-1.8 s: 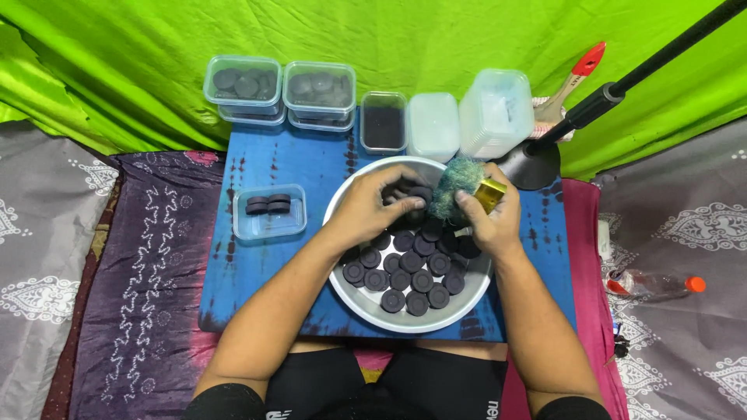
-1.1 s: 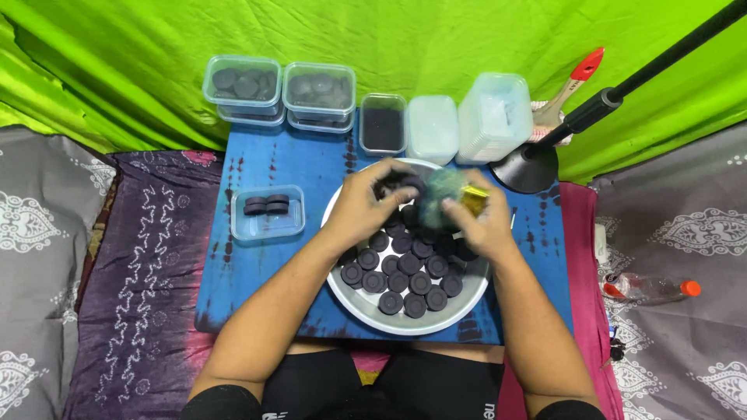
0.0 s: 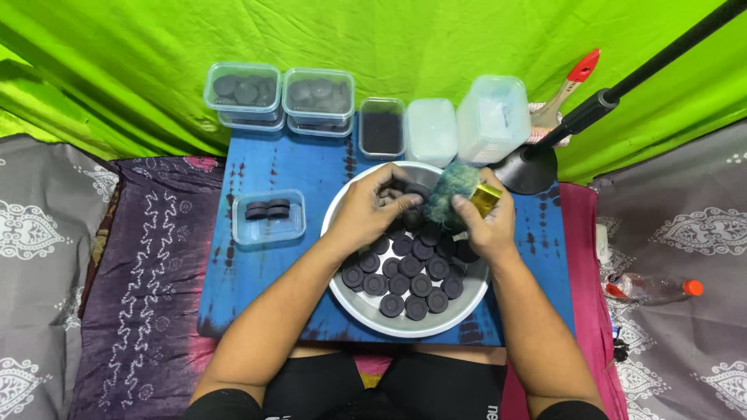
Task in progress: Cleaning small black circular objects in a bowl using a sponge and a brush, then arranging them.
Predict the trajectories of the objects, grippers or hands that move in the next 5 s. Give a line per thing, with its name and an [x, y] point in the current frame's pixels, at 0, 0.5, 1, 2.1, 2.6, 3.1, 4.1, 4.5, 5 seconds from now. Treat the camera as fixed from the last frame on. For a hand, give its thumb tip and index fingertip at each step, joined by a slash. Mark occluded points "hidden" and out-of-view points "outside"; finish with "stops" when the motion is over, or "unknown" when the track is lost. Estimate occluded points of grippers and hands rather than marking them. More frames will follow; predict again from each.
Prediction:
green and yellow sponge: [460, 195] [444, 199] [445, 203] [457, 194] [448, 201] [443, 211] [462, 191] [436, 203] [442, 205]
left hand: [414, 198]/[410, 180] [412, 186]/[411, 164] [416, 193]/[412, 168] [417, 201]/[417, 177] [416, 193]/[415, 174] [414, 194]/[418, 175] [420, 202]/[420, 185] [412, 187]/[415, 171] [413, 190]/[419, 175]
right hand: [457, 197]/[460, 189] [438, 206]/[444, 201] [438, 209]/[442, 204] [454, 194]/[460, 190] [438, 203]/[443, 196] [434, 218]/[450, 214] [455, 195]/[460, 185] [430, 209]/[440, 200] [431, 211]/[442, 202]

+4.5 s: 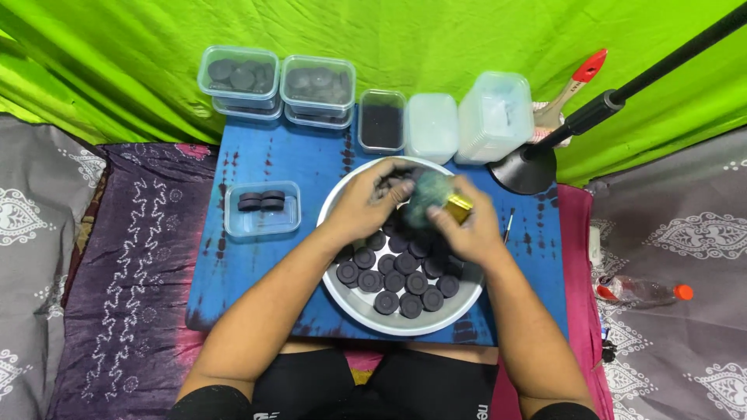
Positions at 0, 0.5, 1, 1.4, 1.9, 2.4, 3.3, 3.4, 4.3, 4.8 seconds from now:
green and yellow sponge: [435, 199] [441, 202] [450, 190] [440, 201] [445, 204] [454, 194] [438, 206] [454, 191] [438, 205] [447, 203]
small black disc: [405, 177] [408, 182] [413, 184] [413, 180] [412, 189] [418, 191] stops
left hand: [411, 183]/[415, 166] [413, 186]/[419, 171] [415, 189]/[422, 175] [413, 183]/[422, 170] [420, 195]/[426, 182] [420, 195]/[425, 180] [413, 189]/[420, 178] [417, 192]/[422, 180] [414, 186]/[422, 176] [419, 193]/[424, 181]
right hand: [429, 206]/[439, 197] [430, 207]/[442, 199] [444, 193]/[450, 185] [434, 206]/[444, 199] [439, 207]/[447, 203] [451, 197]/[458, 195] [431, 213]/[444, 209] [446, 198]/[456, 197] [429, 214]/[442, 210] [441, 210]/[455, 207]

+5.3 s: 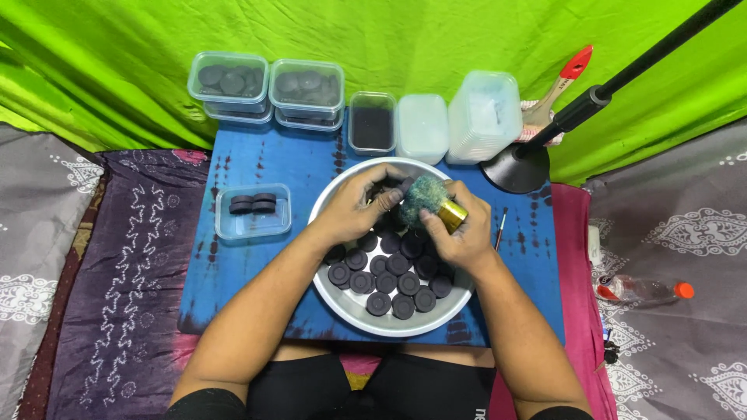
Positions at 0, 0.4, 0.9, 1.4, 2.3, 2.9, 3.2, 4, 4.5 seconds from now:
left hand: [403, 192]/[411, 180] [401, 191]/[407, 177] [401, 194]/[406, 171] [404, 190]/[413, 172] [413, 205]/[416, 171] [411, 210]/[409, 180] [406, 206]/[404, 177] [410, 203]/[410, 178] [406, 199]/[408, 181]

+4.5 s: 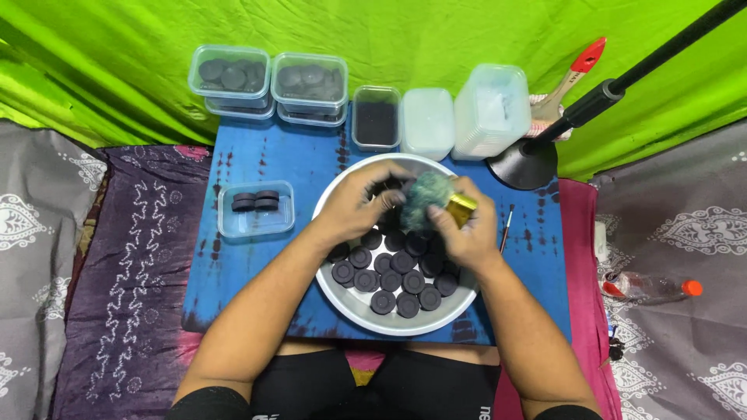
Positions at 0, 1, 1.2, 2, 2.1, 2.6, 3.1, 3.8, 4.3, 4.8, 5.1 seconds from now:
green and yellow sponge: [435, 202] [450, 195] [421, 214] [507, 174] [547, 185] [521, 275] [529, 272] stops
small black disc: [404, 188] [411, 194] [401, 177] [417, 203] [413, 200] [405, 200] [379, 235] [263, 287] [227, 248] [243, 209] [247, 208]
left hand: [411, 196]/[413, 178] [419, 204]/[416, 178] [409, 187]/[406, 161] [420, 213]/[418, 192] [418, 211]/[414, 192] [420, 210]/[412, 186] [386, 251]/[383, 207] [268, 289]/[265, 279] [218, 257]/[210, 240] [243, 246]/[219, 197] [245, 242]/[225, 208]
right hand: [431, 201]/[439, 200] [445, 197]/[453, 197] [413, 220]/[424, 216] [502, 178]/[513, 168] [542, 198]/[555, 182] [502, 291]/[526, 255] [512, 289]/[536, 257] [320, 307]/[312, 282] [248, 250]/[247, 238] [259, 218]/[256, 207] [257, 216]/[253, 203]

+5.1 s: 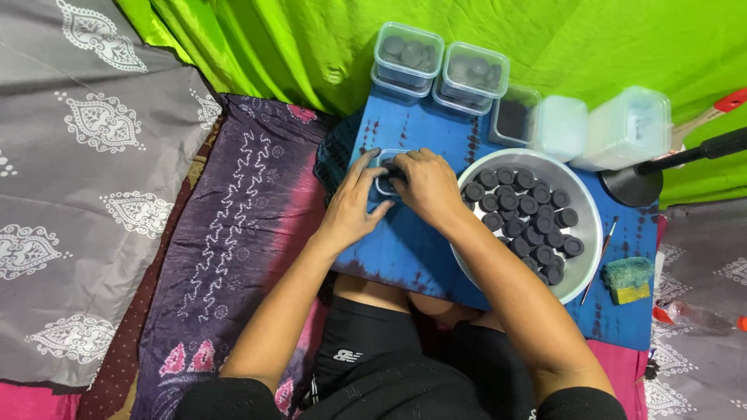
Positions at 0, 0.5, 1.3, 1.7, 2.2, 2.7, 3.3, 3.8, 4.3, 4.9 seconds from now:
round metal bowl: [525, 228] [525, 228] [525, 228] [525, 228] [525, 228] [528, 228] [532, 259] [523, 250] [520, 249] [517, 246]
pile of black discs: [525, 219] [525, 219] [525, 219] [525, 219] [525, 219] [530, 228] [526, 249] [509, 253] [499, 261] [509, 251]
left hand: [390, 203]/[388, 170] [388, 198]/[391, 173] [385, 204]/[394, 173] [435, 253]/[409, 260] [505, 272]/[521, 254] [492, 213]/[503, 205] [487, 227]/[507, 221] [476, 216]/[498, 209] [464, 207]/[489, 193] [463, 211]/[485, 201]
right hand: [396, 183]/[398, 171] [419, 177]/[419, 167] [470, 198]/[473, 186] [597, 286]/[596, 300] [534, 282]/[531, 272] [554, 227]/[575, 196] [502, 315]/[512, 256] [522, 233]/[522, 210] [495, 245]/[496, 219] [501, 258]/[511, 207]

